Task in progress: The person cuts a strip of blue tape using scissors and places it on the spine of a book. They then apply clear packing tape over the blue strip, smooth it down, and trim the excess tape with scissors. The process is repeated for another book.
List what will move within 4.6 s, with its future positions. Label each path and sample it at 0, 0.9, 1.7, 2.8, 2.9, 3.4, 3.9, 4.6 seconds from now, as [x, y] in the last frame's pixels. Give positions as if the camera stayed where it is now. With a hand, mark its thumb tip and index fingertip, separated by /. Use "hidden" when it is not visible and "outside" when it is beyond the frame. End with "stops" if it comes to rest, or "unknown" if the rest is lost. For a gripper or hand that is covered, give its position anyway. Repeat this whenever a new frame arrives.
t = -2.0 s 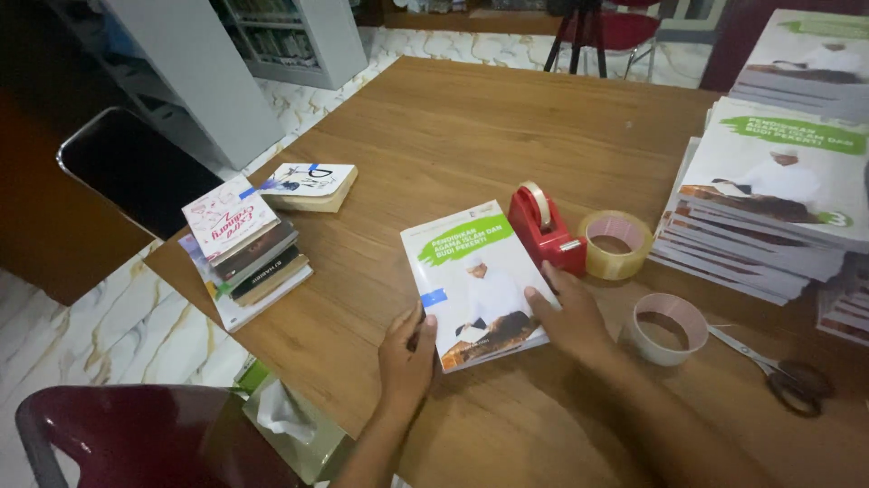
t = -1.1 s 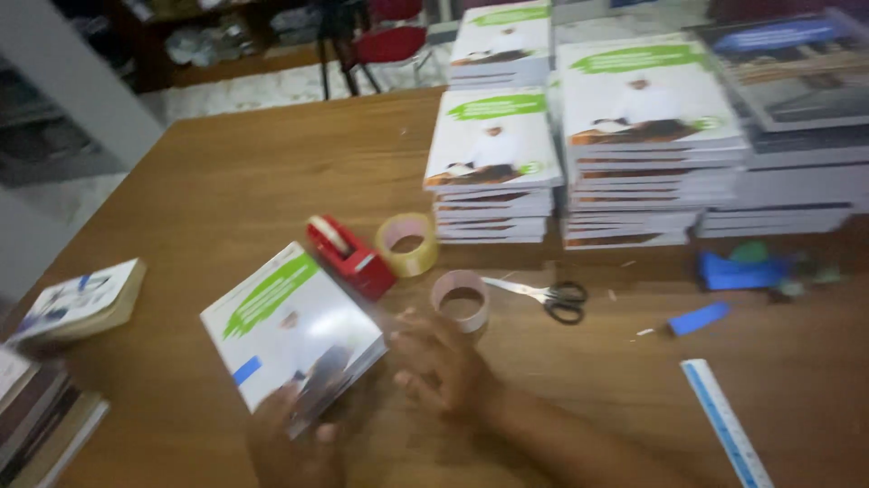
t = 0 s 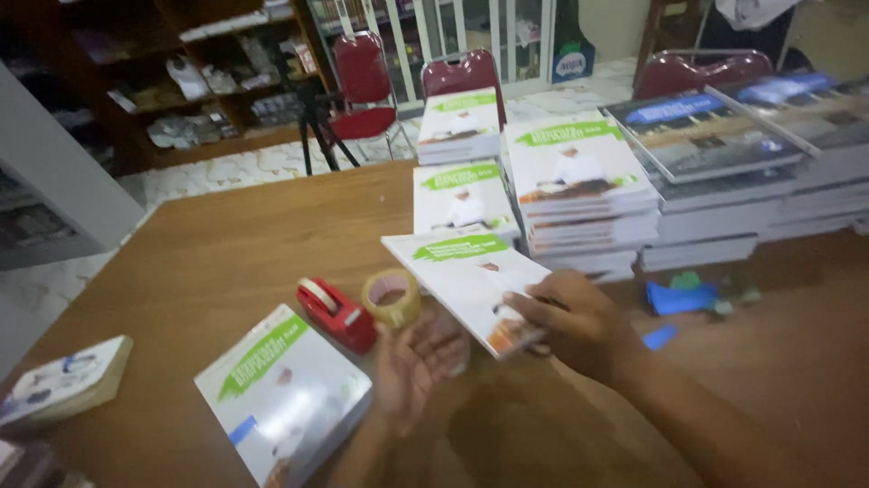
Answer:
green and white textbook: [475, 285] outside [526, 465] [551, 465] stops
left hand: [377, 325]/[431, 318] outside [598, 443]/[582, 401] [644, 345]/[636, 310] [652, 343]/[641, 303] [636, 315]/[628, 298] [635, 326]/[635, 304] [619, 341]/[626, 332]
right hand: [534, 314]/[512, 301] outside [692, 365]/[702, 346] [714, 309]/[713, 307] [719, 306]/[720, 304] [707, 319]/[702, 308] [713, 319]/[712, 309] [687, 337]/[680, 316]

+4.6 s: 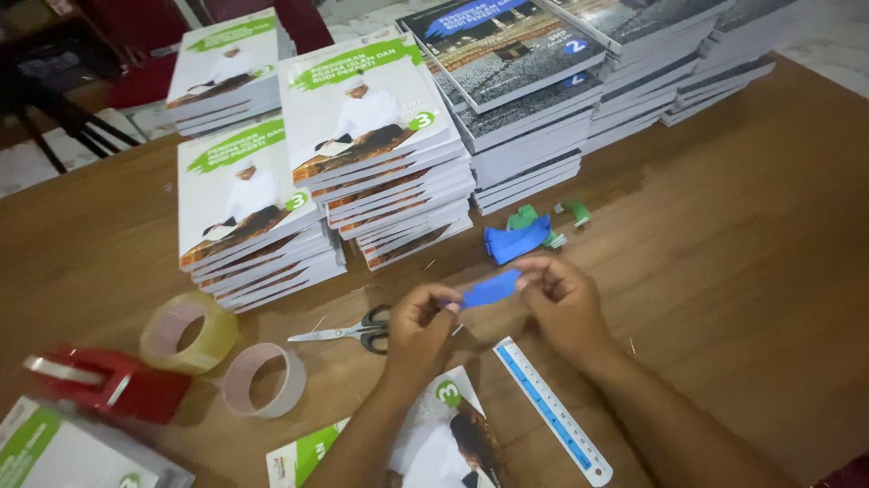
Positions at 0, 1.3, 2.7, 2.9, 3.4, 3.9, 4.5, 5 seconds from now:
blue tape strip: [490, 289] [212, 411] [187, 434] [188, 435] [188, 435] [150, 457] outside outside
black-handled scissors: [353, 331] [353, 340] [306, 425] [310, 425] [322, 416] [363, 321] [393, 328] [385, 336]
left hand: [456, 313]/[460, 302] [220, 408]/[200, 355] [197, 431]/[164, 374] [199, 433]/[166, 376] [199, 429]/[168, 375] [176, 457]/[179, 451] outside/[422, 482] outside
right hand: [519, 291]/[509, 269] [376, 349]/[377, 350] outside/[298, 464] outside/[299, 463] [321, 485]/[333, 454] [387, 353]/[378, 303] [411, 353]/[410, 339] [577, 472]/[591, 449]

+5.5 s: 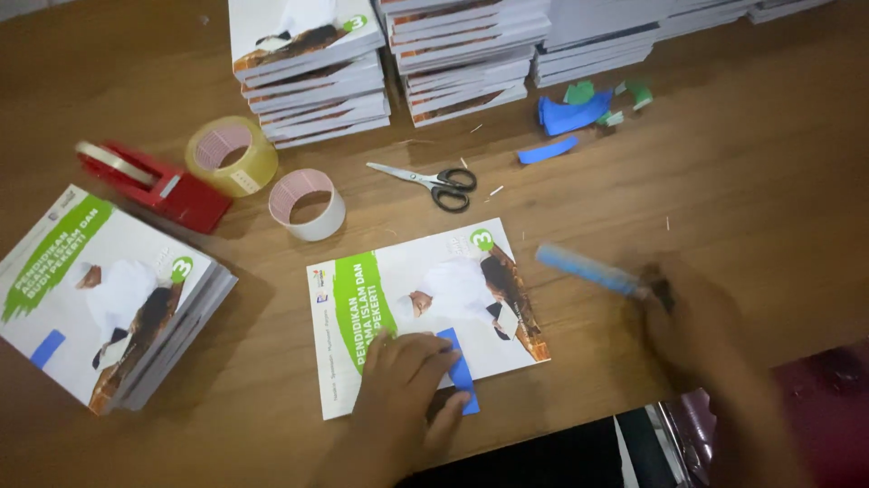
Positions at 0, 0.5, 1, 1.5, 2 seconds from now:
blue tape strip: [459, 371] [459, 389] [460, 388] [463, 388] [463, 395]
blue and white ruler: [600, 274] [569, 348] [535, 365] stops
left hand: [468, 402]/[460, 360] [470, 420]/[460, 371] [467, 411]/[460, 369] [472, 417]/[457, 361] [479, 427]/[461, 364]
right hand: [647, 296]/[649, 270] [587, 375]/[580, 333] [569, 384]/[550, 343] [572, 380]/[545, 347] [567, 377]/[540, 346]

